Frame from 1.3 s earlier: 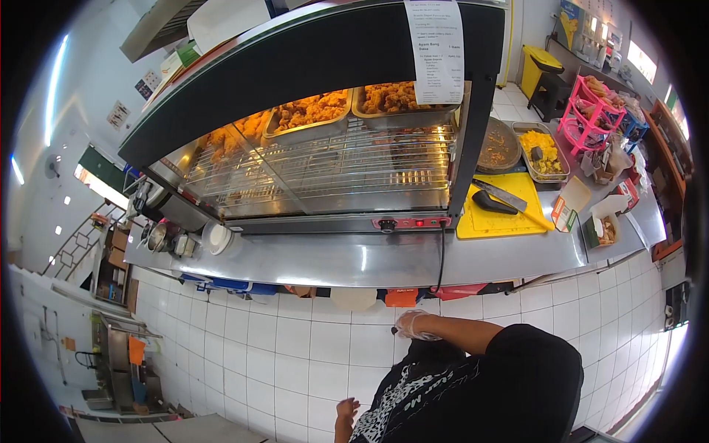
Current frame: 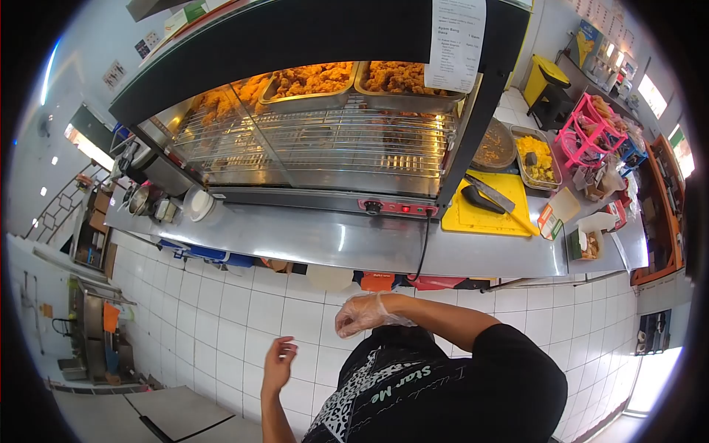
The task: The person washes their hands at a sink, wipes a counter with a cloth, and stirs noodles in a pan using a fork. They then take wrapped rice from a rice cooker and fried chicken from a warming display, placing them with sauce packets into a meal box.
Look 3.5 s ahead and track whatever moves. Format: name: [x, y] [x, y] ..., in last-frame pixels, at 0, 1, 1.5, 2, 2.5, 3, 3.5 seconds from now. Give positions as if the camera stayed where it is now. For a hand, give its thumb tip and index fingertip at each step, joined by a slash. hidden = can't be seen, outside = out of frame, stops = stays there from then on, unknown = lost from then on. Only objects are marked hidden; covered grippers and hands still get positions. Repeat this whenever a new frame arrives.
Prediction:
left hand: [295, 350]/[293, 340] [295, 370]/[297, 360] [280, 337]/[277, 333] [339, 370]/[335, 363] [288, 357]/[281, 351] [401, 406]/[402, 406] [442, 435]/[428, 432]
right hand: [341, 337]/[339, 333] [288, 325]/[286, 331] [328, 344]/[334, 345] [237, 333]/[233, 341] [341, 380]/[335, 385] [436, 324]/[396, 314] [404, 419]/[391, 418]

